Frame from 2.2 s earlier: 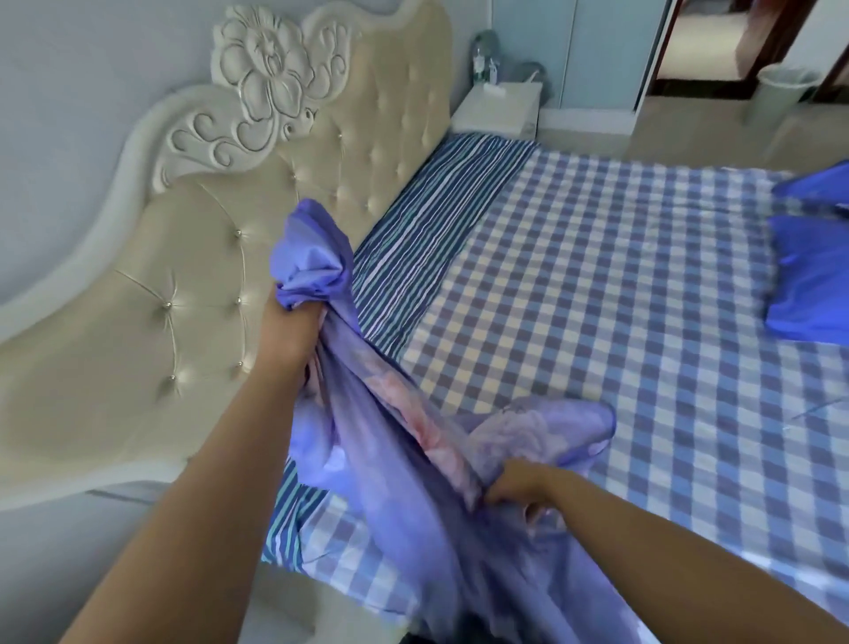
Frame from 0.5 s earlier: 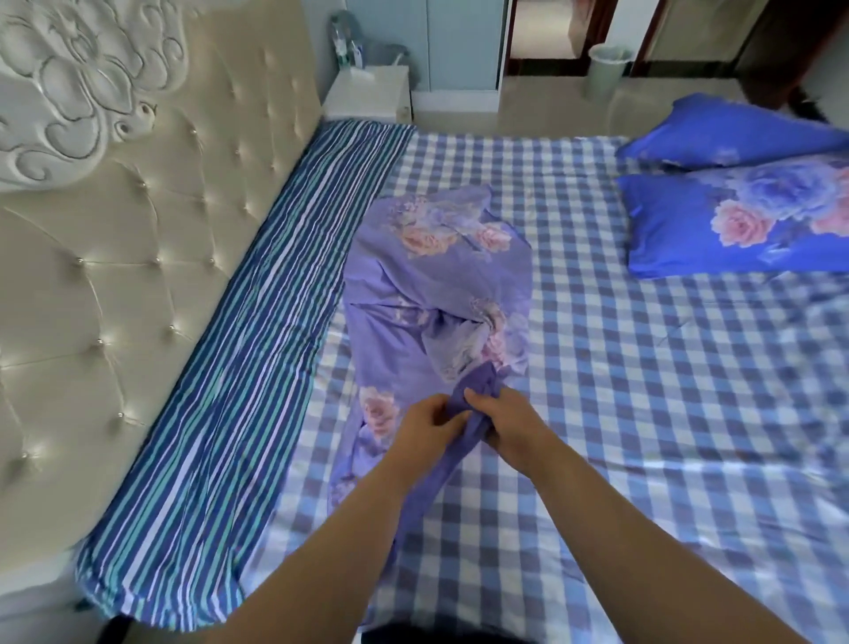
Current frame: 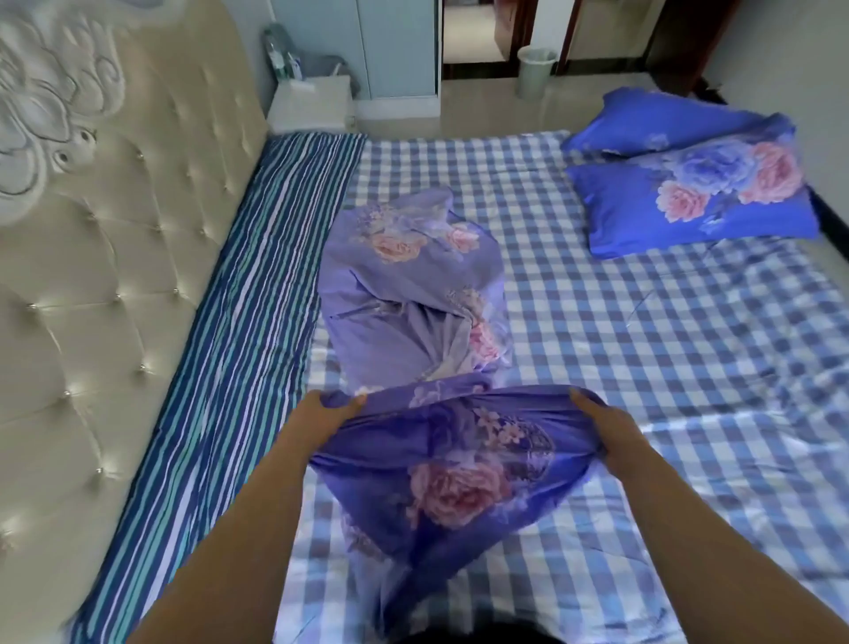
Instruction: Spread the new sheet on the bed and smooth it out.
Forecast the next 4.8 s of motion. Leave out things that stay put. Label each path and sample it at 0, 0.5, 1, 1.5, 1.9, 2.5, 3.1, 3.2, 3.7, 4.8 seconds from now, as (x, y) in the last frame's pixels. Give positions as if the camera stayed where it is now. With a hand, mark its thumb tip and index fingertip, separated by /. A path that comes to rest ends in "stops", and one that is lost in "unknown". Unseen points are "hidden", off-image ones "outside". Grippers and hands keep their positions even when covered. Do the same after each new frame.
purple floral bed sheet: (438, 398) (430, 429) (433, 405) (439, 407) (432, 430) (446, 424) (427, 422) (422, 421) (417, 425) (508, 419)
left hand: (358, 399)/(339, 413) (341, 336)/(338, 343) (388, 415)/(382, 416) (363, 396)/(384, 414) (318, 434)/(275, 443) (273, 341)/(299, 333) (167, 329)/(219, 307) (83, 359)/(130, 333) (189, 365)/(61, 354) (460, 279)/(487, 290)
right hand: (564, 404)/(566, 414) (579, 457)/(582, 481) (468, 348)/(469, 348) (428, 427)/(428, 425) (475, 392)/(465, 393) (430, 409)/(434, 421) (394, 439)/(393, 439) (428, 411)/(425, 411) (406, 266)/(409, 281) (592, 423)/(627, 412)

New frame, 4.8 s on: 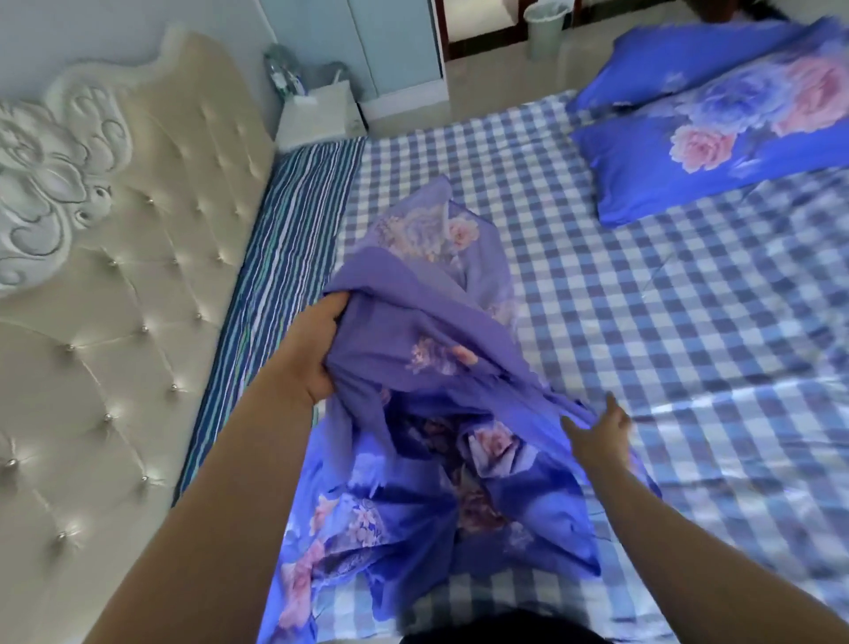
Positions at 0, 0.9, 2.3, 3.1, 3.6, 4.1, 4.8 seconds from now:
purple floral bed sheet: (444, 418) (404, 432) (464, 423) (457, 437) (418, 439) (439, 435) (426, 430)
left hand: (356, 289)/(385, 296) (323, 353)/(345, 336) (287, 250)/(293, 255) (418, 361)/(369, 260) (267, 266)/(286, 282) (184, 304)/(212, 301) (218, 309)/(254, 335)
right hand: (557, 414)/(602, 399) (357, 350)/(360, 288) (662, 412)/(705, 440) (400, 288)/(418, 310) (464, 429)/(481, 410) (597, 387)/(650, 390) (350, 472)/(369, 464)

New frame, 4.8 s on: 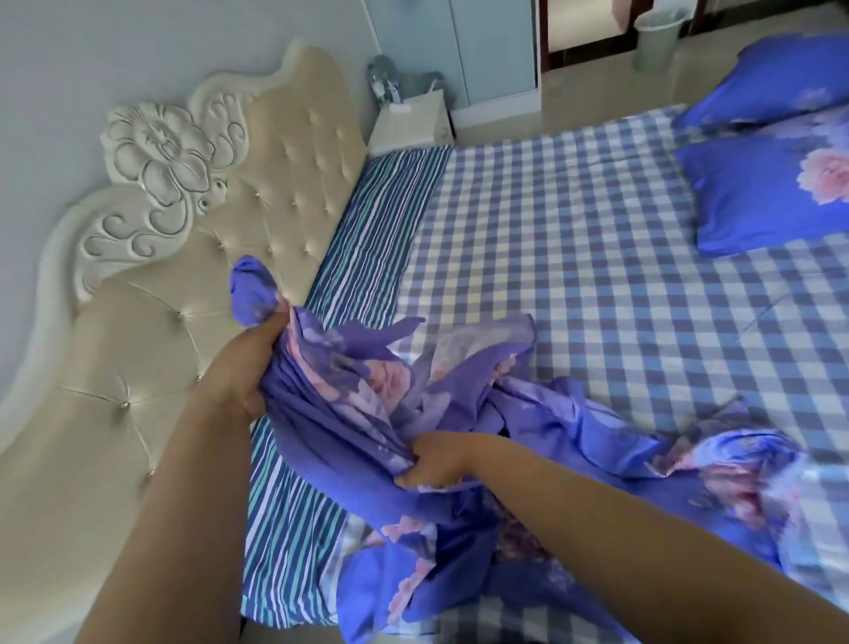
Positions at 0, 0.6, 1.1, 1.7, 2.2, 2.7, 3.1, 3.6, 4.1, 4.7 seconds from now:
purple floral bed sheet: (478, 445) (407, 448) (390, 327) (451, 392) (420, 395) (391, 395) (383, 415) (358, 423) (354, 454) (397, 440)
left hand: (303, 303)/(330, 330) (291, 312)/(289, 322) (306, 329)/(306, 337) (341, 483)/(348, 492) (322, 481)/(321, 471) (203, 486)/(212, 475) (172, 502)/(175, 500) (146, 592)/(155, 579) (159, 616)/(162, 597) (294, 587)/(300, 592)
right hand: (399, 472)/(418, 468) (408, 361)/(419, 367) (358, 344)/(371, 317) (392, 540)/(387, 544) (379, 509)/(338, 546) (389, 448)/(388, 432) (394, 580)/(394, 557) (328, 604)/(331, 585) outside/(329, 633) (390, 614)/(383, 610)

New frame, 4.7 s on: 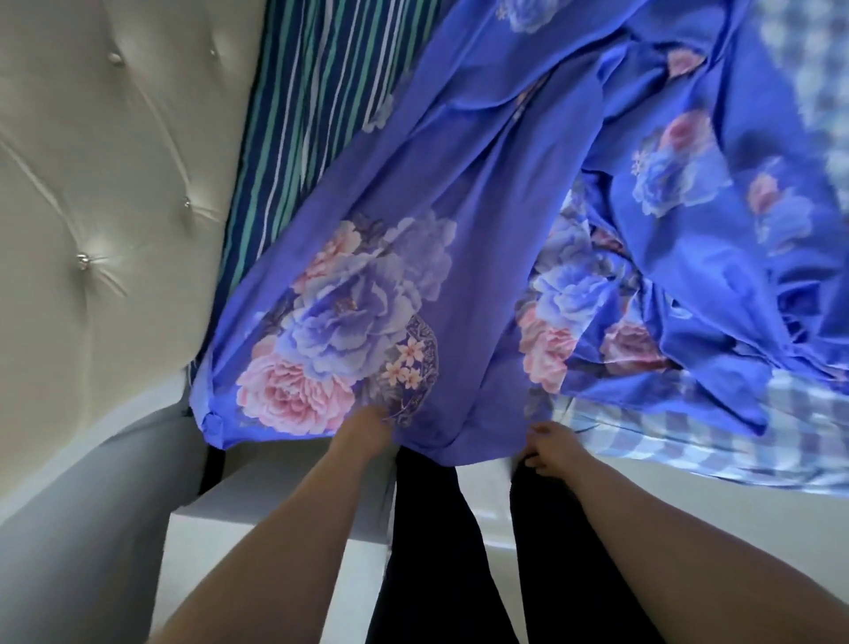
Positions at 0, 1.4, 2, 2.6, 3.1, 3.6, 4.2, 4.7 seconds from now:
purple floral bed sheet: (544, 232) (707, 273) (721, 307) (677, 275) (570, 272) (505, 284) (474, 241) (442, 255)
left hand: (394, 414)/(392, 416) (726, 441)/(720, 371) (762, 477)/(730, 452) (634, 421)/(613, 410) (454, 409)/(435, 396) (391, 383)/(379, 363) (307, 313)/(280, 302) (283, 290)/(259, 283)
right hand: (537, 438)/(534, 437) outside outside (688, 446)/(678, 423) (588, 410)/(590, 417) (538, 457)/(533, 453) (403, 286)/(414, 296) (384, 159)/(368, 143)

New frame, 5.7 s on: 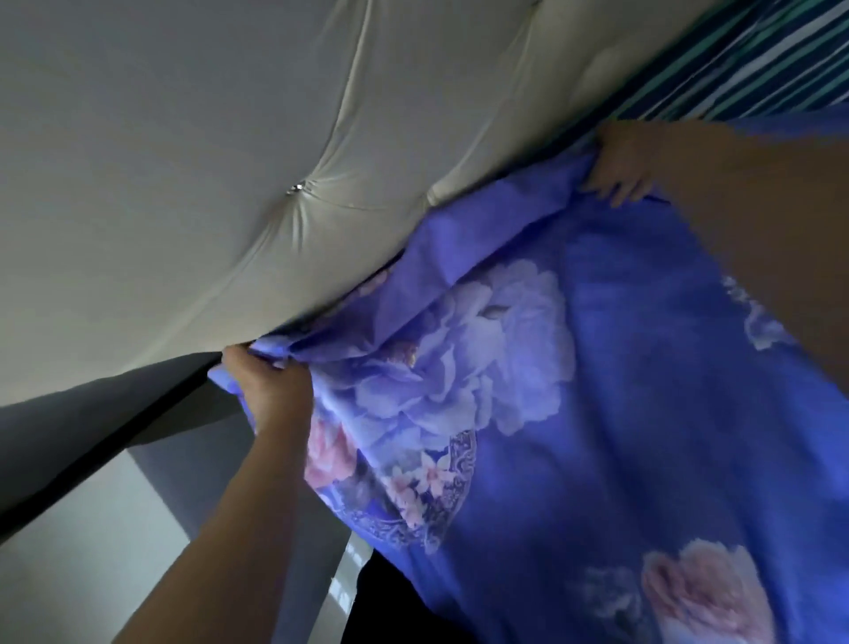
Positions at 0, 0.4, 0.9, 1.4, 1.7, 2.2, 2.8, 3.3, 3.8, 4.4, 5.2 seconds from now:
purple floral bed sheet: (584, 372) (571, 387) (571, 404) (546, 384) (536, 392) (541, 378) (607, 404) (622, 448) (610, 445) (568, 418) (524, 418)
left hand: (291, 359)/(276, 358) (248, 391)/(235, 370) (217, 403)/(229, 381) (264, 396)/(244, 387) (216, 395)/(198, 385) (316, 436)/(301, 468) (467, 556)/(468, 541) (482, 585)/(486, 567) (510, 536)/(496, 522) (289, 376)/(266, 353) (273, 395)/(248, 367)
right hand: (586, 197)/(603, 198) (527, 245)/(530, 225) (559, 199)/(575, 199) (562, 101)/(533, 126) (512, 175)/(506, 193) (552, 293)/(619, 289) (637, 407)/(643, 419) (704, 400)/(711, 406) (726, 425)/(748, 412) (531, 199)/(538, 215) (463, 219)/(501, 211)

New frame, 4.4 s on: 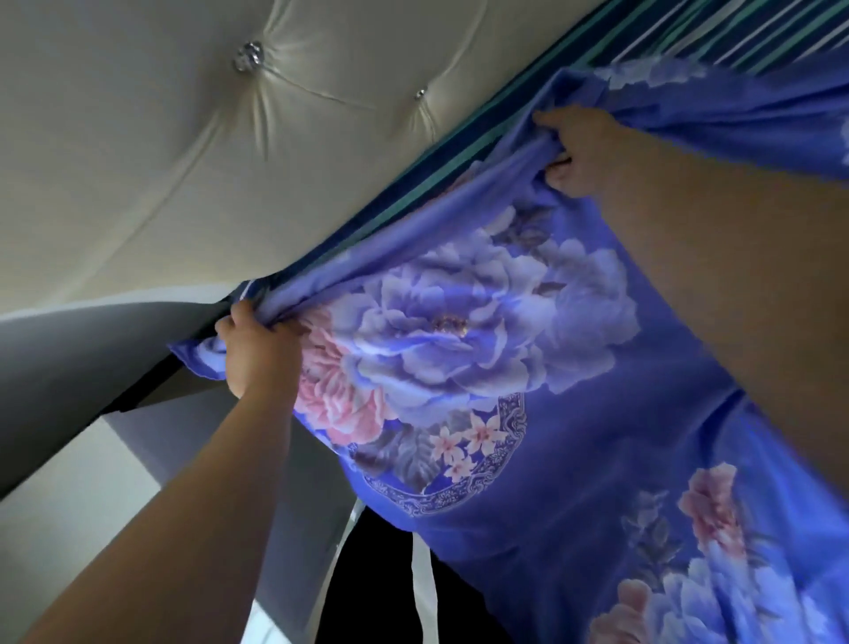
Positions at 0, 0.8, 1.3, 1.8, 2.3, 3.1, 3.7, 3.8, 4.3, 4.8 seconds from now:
purple floral bed sheet: (584, 359) (535, 358) (527, 351) (527, 360) (546, 360) (650, 556) outside outside outside outside
left hand: (273, 326)/(246, 303) (254, 346)/(224, 316) (282, 283)/(274, 278) (279, 326)/(251, 306) (323, 375)/(315, 402) (423, 601)/(423, 596) outside outside outside outside
right hand: (539, 111)/(547, 129) (461, 129)/(503, 127) (416, 147)/(439, 105) (411, 162)/(423, 120) (447, 552)/(428, 515) (575, 626)/(571, 579) outside outside outside outside

